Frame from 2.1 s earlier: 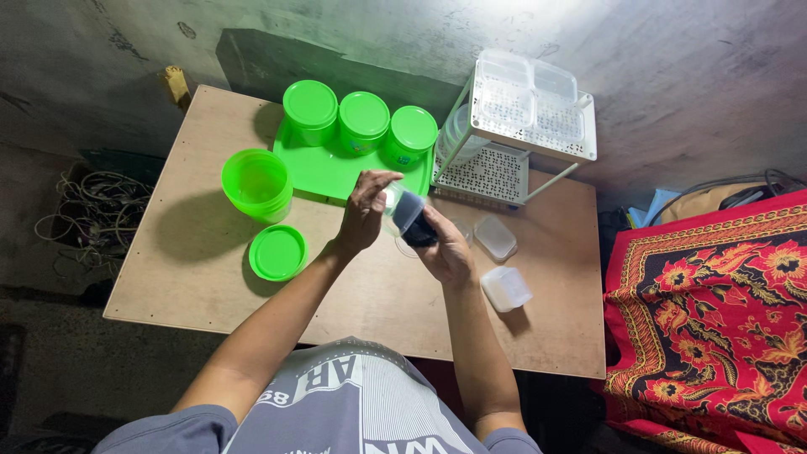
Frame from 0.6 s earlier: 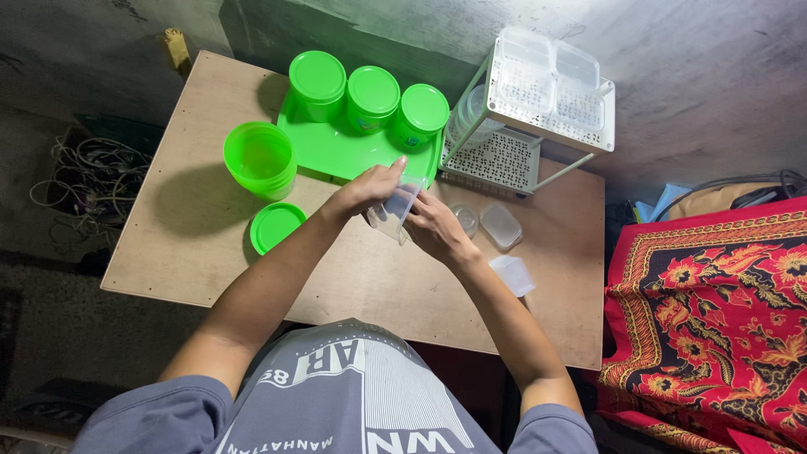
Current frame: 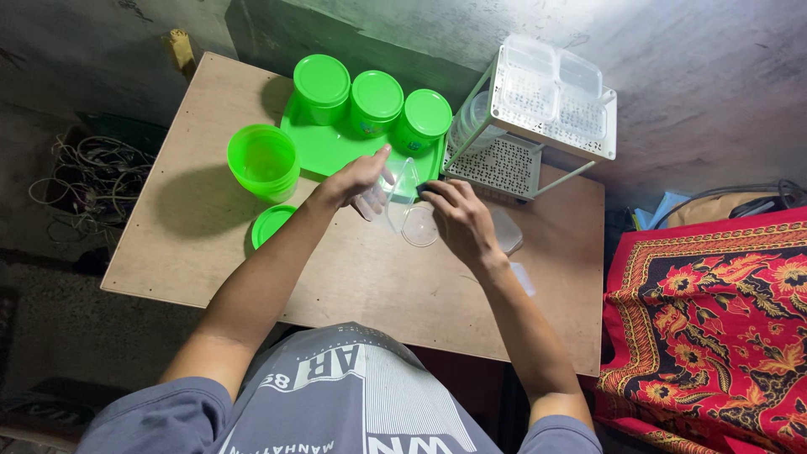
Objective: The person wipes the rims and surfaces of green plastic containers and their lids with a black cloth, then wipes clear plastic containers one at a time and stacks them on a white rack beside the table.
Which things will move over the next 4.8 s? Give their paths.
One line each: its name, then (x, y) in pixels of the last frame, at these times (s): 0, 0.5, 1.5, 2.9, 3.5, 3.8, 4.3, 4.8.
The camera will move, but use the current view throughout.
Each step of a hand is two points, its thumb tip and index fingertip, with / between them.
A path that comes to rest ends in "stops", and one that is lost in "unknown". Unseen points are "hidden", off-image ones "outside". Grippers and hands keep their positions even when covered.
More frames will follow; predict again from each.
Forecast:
clear rectangular plastic container: (385, 189) (395, 200) (396, 202) (399, 205) (402, 211) (399, 207) (399, 209) (396, 196)
black cloth: (426, 190) (414, 200) (414, 231) (403, 212) (403, 209) (404, 222) (404, 200) (435, 202)
left hand: (386, 146)/(390, 181) (404, 155)/(407, 193) (400, 154)/(402, 185) (411, 158)/(410, 192) (415, 162)/(410, 192) (411, 160)/(408, 191) (410, 156)/(407, 187) (393, 148)/(397, 176)
right hand: (434, 210)/(424, 195) (424, 221)/(404, 205) (427, 242)/(413, 237) (403, 236)/(391, 230) (410, 230)/(395, 219) (416, 236)/(399, 226) (416, 223)/(399, 208) (441, 219)/(429, 206)

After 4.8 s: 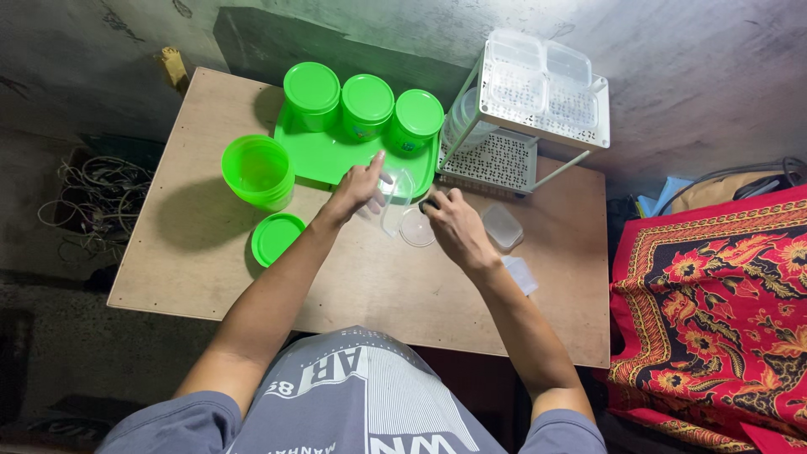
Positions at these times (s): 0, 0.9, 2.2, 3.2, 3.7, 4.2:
clear rectangular plastic container: (388, 198) (395, 210) (380, 221) (355, 229) stops
black cloth: (429, 202) (458, 200) (447, 255) stops
clear rectangular plastic lid: (502, 227) (502, 227) (502, 227) (500, 211) (496, 212) (500, 204)
left hand: (383, 150)/(389, 178) (378, 169)/(390, 184) (359, 200)/(362, 197) (465, 225)/(455, 210) (478, 222)/(467, 210) (486, 201)/(476, 192)
right hand: (435, 218)/(423, 206) (463, 214)/(458, 195) (397, 212)/(395, 213) (497, 227)/(510, 211) (490, 231)/(510, 208) (485, 223)/(515, 192)

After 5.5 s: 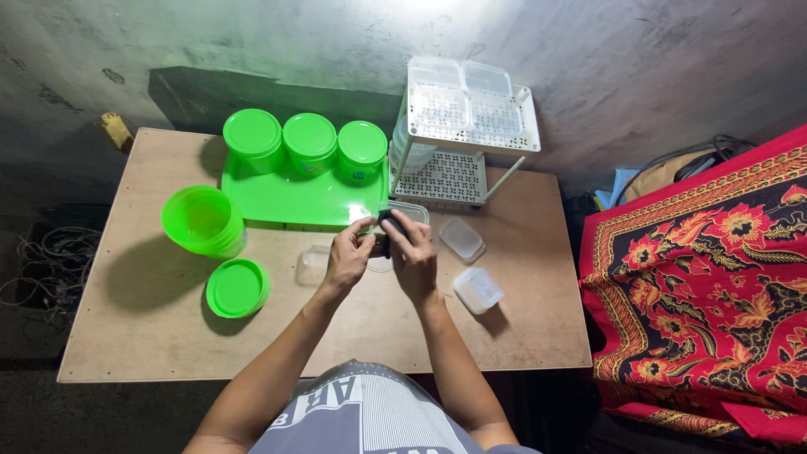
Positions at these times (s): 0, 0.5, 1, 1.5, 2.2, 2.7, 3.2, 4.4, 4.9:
black cloth: (385, 232) (408, 215) (400, 221) (398, 212) (407, 206) (428, 196) (387, 215) (347, 245) (373, 208)
clear rectangular plastic lid: (402, 221) (391, 223) (394, 217) (390, 215) (388, 208) (393, 206) (389, 200) (363, 214) (357, 229)
left hand: (374, 234)/(379, 220) (371, 231)/(376, 218) (369, 223)/(377, 208) (366, 224)/(372, 209) (363, 218)/(368, 203) (362, 218)/(369, 204) (364, 216)/(369, 202) (334, 186)/(376, 187) (338, 191)/(377, 195)
right hand: (393, 238)/(386, 219) (417, 225)/(413, 203) (397, 238)/(394, 214) (400, 225)/(397, 197) (409, 219)/(407, 189) (427, 211)/(430, 184) (386, 234)/(378, 211) (352, 263)/(340, 245) (377, 228)/(369, 211)

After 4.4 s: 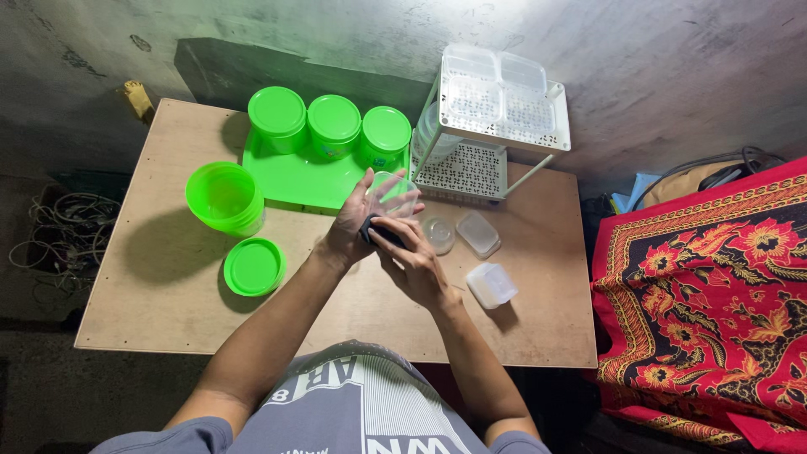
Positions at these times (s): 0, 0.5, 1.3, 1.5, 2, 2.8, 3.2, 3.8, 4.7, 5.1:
clear rectangular plastic container: (333, 246) (333, 246) (333, 246) (333, 246) (333, 246) (333, 246) (333, 246) (340, 232) (350, 210) (348, 218)
black cloth: (377, 232) (406, 197) (379, 239) (392, 212) (439, 225) (433, 268) stops
clear rectangular plastic lid: (392, 202) (384, 217) (386, 212) (383, 223) (380, 233) (367, 226) (362, 216) (351, 235) (363, 210) (365, 216)
left hand: (365, 171)/(405, 174) (368, 176)/(406, 183) (363, 185)/(399, 189) (369, 187)/(406, 190) (365, 206)/(386, 204) (346, 202)/(356, 193) (342, 200)/(347, 189) (334, 239)/(334, 230) (345, 191)/(344, 191) (354, 185)/(352, 206)
right hand: (381, 251)/(372, 232) (410, 218)/(404, 200) (389, 256)/(377, 242) (399, 226)/(392, 213) (438, 228)/(441, 220) (392, 225)/(386, 213) (361, 237)/(367, 202) (357, 257)/(354, 211) (385, 206)/(379, 197) (387, 206)/(373, 200)

